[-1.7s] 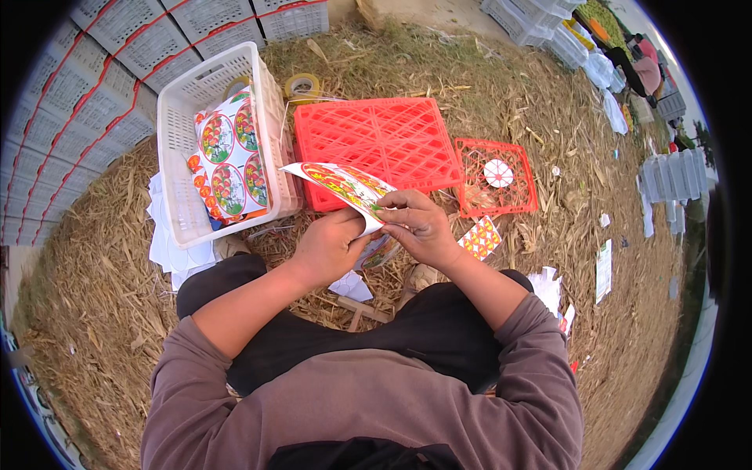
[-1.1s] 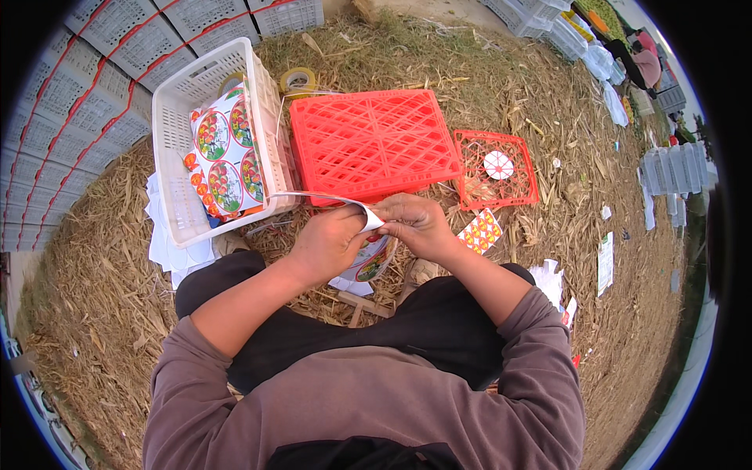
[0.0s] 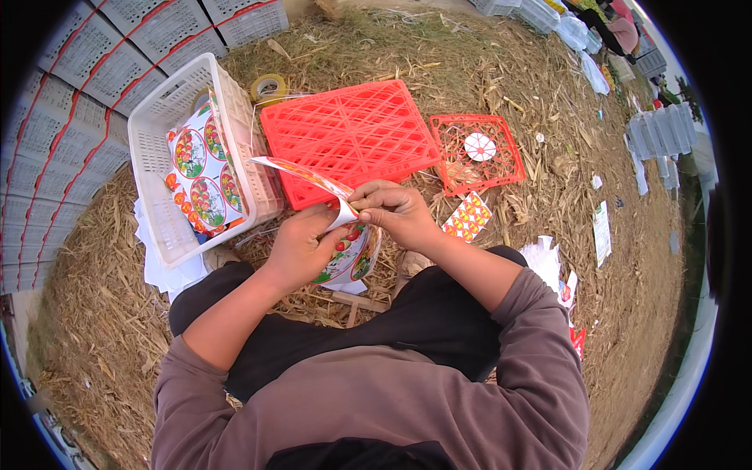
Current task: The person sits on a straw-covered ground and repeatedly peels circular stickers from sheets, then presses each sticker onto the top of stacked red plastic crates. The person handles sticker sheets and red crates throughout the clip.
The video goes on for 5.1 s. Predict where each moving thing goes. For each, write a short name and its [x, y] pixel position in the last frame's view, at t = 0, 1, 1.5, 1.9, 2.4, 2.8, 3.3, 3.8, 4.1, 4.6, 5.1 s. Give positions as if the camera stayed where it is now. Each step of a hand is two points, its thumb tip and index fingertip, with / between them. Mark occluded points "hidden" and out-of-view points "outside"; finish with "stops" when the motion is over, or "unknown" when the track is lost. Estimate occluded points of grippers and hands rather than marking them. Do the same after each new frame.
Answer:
stack of fruit sticker sheets: [334, 214] [337, 226] [336, 235] [336, 234] [354, 239] [358, 238] [346, 282] [351, 276] [354, 278] [356, 277] [336, 275]
round fruit sticker: [320, 181] hidden hidden hidden [362, 189] [422, 154] [389, 106] [347, 135] [349, 134] [351, 126] [490, 90]
red plastic lattice crate lid: [350, 137] [350, 137] [350, 137] [350, 137] [350, 137] [350, 137] [350, 137] [350, 137] [350, 137] [349, 131] [495, 93]
left hand: [343, 233]/[349, 216] [345, 233]/[350, 218] [347, 232]/[344, 224] [346, 234]/[347, 224] [347, 232]/[350, 216] [328, 248]/[333, 235] [308, 306]/[321, 300] [308, 309]/[325, 302] [312, 307]/[325, 301] [311, 303]/[328, 295] [314, 283]/[328, 274]
right hand: [359, 220]/[350, 207] [358, 221]/[346, 210] [359, 224]/[348, 214] [362, 223]/[349, 218] [377, 186]/[375, 187] [457, 128]/[450, 129] [376, 108]/[381, 111] [349, 150]/[355, 122] [357, 188]/[351, 152] [390, 176]/[367, 152] [512, 127]/[514, 114]

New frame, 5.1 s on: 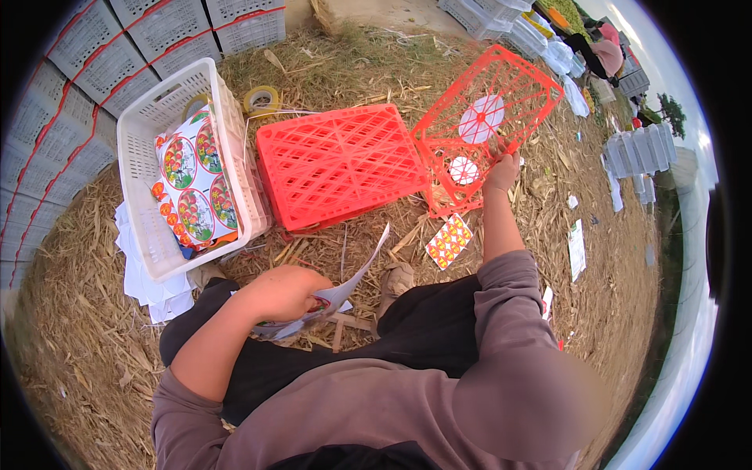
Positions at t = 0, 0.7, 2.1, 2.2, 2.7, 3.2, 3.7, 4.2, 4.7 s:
stack of fruit sticker sheets: [334, 296] [340, 294] [314, 226] [309, 223] [328, 237] [328, 239] [325, 252] [328, 242] [354, 305]
round fruit sticker: [482, 119] [476, 179] stops
round fruit sticker: hidden hidden [297, 219] [294, 220] [319, 207] [320, 210] [327, 205] [407, 153] [346, 161]
red plastic lattice crate lid: [485, 121] [471, 180] stops
left hand: [312, 304]/[324, 295] [325, 299]/[331, 288] [321, 253]/[327, 237] [320, 254]/[326, 238] [322, 255]/[320, 236] [320, 255]/[324, 234] [323, 251]/[318, 226] [307, 260]/[306, 237] [323, 326]/[338, 318]
right hand: [499, 155]/[501, 141] [386, 238]/[367, 164] [337, 245]/[323, 232] [338, 245]/[323, 233] [340, 230]/[338, 226] [336, 231]/[338, 228] [348, 205]/[349, 208] [440, 145]/[430, 141] [337, 177]/[339, 167]

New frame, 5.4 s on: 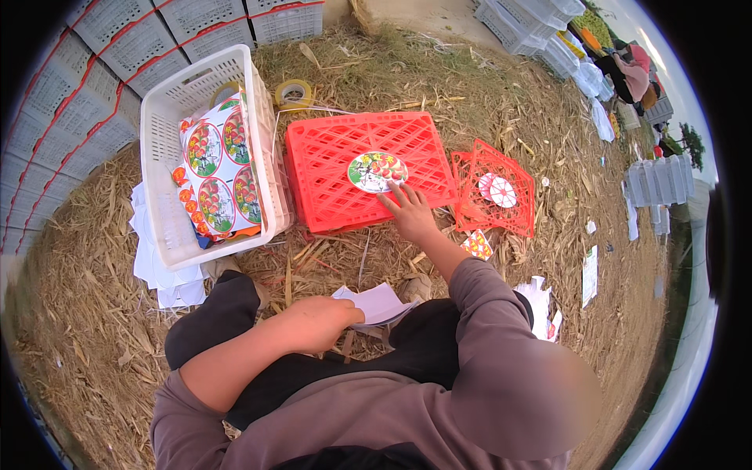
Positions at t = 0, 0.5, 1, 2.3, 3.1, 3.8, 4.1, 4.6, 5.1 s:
stack of fruit sticker sheets: [374, 307] [381, 308] [376, 273] [364, 231] [354, 243] [358, 289] [360, 332] [364, 313] [366, 313]
round fruit sticker: [377, 172] [389, 139] [504, 186] [490, 187] stops
round fruit sticker: hidden hidden hidden [357, 188] [333, 216] [469, 156] [369, 145] [374, 161] [375, 163]
red plastic lattice crate lid: [371, 168] [389, 144] [509, 186] [488, 188] stops
left hand: [335, 329]/[355, 322] [342, 320]/[361, 312] [348, 291]/[360, 270] [360, 264]/[368, 241] [351, 264]/[356, 250] [317, 314]/[335, 310] [318, 331]/[335, 326] stops
right hand: [395, 218]/[380, 191] [426, 177]/[415, 158] [505, 194]/[508, 194] [383, 247]/[379, 210] [373, 245]/[368, 239] [472, 157]/[469, 157] [396, 142]/[397, 137] [391, 163]/[398, 153] [363, 196]/[371, 161]

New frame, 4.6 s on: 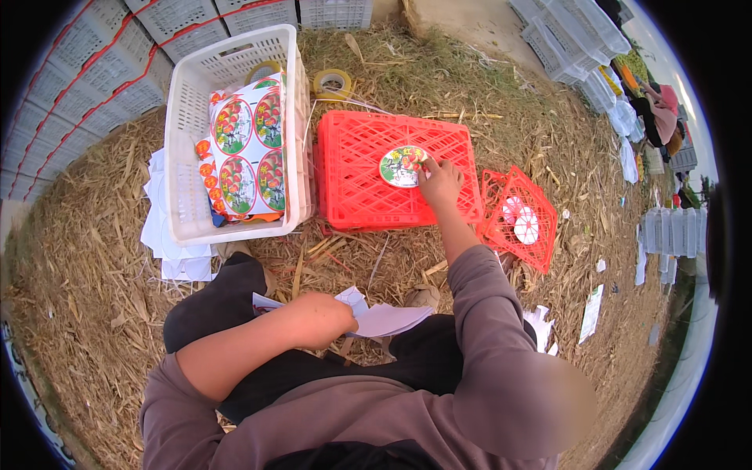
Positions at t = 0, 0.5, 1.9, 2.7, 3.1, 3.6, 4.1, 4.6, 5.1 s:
stack of fruit sticker sheets: [374, 320] [376, 320] [393, 262] [419, 234] [392, 228] [393, 284] [386, 285] [385, 291] [384, 293]
round fruit sticker: [405, 166] [406, 168] [528, 226] stops
round fruit sticker: hidden hidden [360, 283] [392, 219] [365, 208] [392, 242] [377, 248] hidden hidden
left hand: [327, 333]/[340, 332] [329, 333]/[341, 330] [371, 265]/[379, 248] [375, 253]/[378, 221] [386, 269]/[380, 231] [388, 286]/[395, 272] [382, 281]/[384, 268] stops
right hand: [421, 171]/[430, 162] [388, 200]/[402, 165] [493, 209]/[487, 201] [487, 216]/[506, 191] [465, 215]/[492, 185] [397, 277]/[401, 251] [397, 274]/[389, 255] [394, 275]/[383, 255] [399, 279]/[386, 257]

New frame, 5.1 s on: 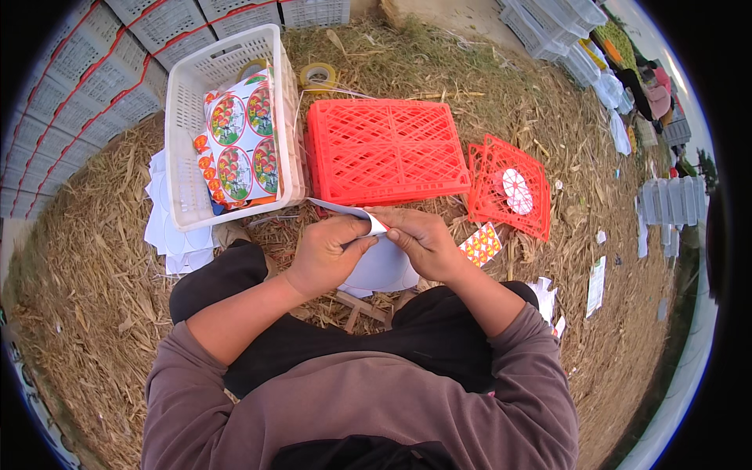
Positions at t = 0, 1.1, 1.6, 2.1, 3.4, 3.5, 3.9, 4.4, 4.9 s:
stack of fruit sticker sheets: [374, 249] [371, 257] [369, 242] [364, 247] [375, 253] [373, 276] [372, 281] [370, 273] [378, 278]
round fruit sticker: hidden hidden [367, 200] [352, 209] [473, 143] [484, 132] [396, 143] [394, 143] [399, 147]
left hand: [370, 243]/[373, 229] [370, 236]/[369, 224] [364, 234]/[366, 222] [369, 243]/[371, 234] [356, 258]/[364, 249] [362, 276]/[371, 267] [364, 287]/[375, 276] [364, 284]/[376, 272] [368, 284]/[381, 273]
right hand: [387, 234]/[373, 214] [376, 234]/[362, 210] [378, 233]/[380, 224] [382, 234]/[378, 228] [490, 147]/[485, 146] [484, 134]/[483, 134] [376, 168]/[380, 149] [363, 179]/[365, 147] [412, 202]/[401, 175]

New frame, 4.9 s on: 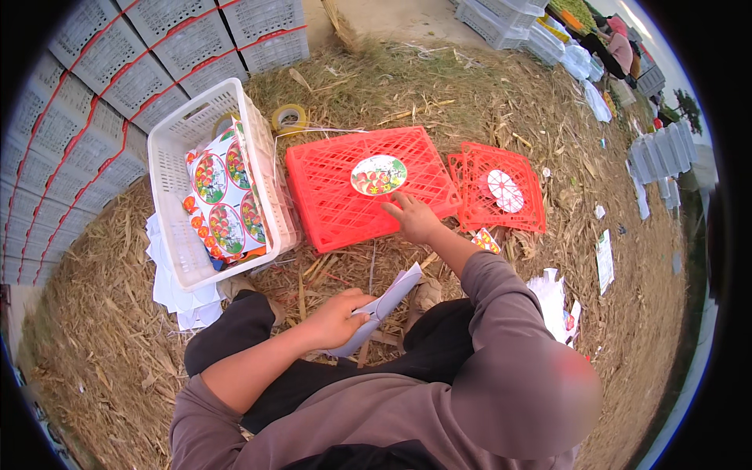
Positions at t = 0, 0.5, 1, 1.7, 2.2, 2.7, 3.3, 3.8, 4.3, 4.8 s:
stack of fruit sticker sheets: [376, 310] [373, 291] [374, 288] [368, 267] [381, 214] [373, 218] [385, 213] [372, 215] [347, 234] [358, 275]
white sticker backing sheet: hidden hidden hidden [366, 274] [372, 225] [357, 229] [182, 191] [157, 339] stops
round fruit sticker: [378, 175] [499, 138] [487, 178] [505, 196] stops
red plastic lattice crate lid: [372, 183] [502, 137] [494, 189] [501, 194] stops
left hand: [367, 318]/[378, 305] [365, 297]/[376, 286] [364, 293]/[373, 280] [354, 261]/[360, 254] [338, 236]/[328, 207] [293, 202]/[296, 188] [141, 213]/[144, 208] [180, 207]/[190, 199] [347, 250]/[344, 240] [353, 273]/[367, 258]
right hand: [401, 226]/[385, 203] [510, 170]/[518, 158] [517, 196]/[519, 198] [429, 248]/[416, 209] [433, 205]/[428, 200] [433, 217]/[419, 207] [443, 207]/[434, 191] [432, 210]/[422, 190] [400, 233]/[399, 196] [375, 268]/[361, 251]

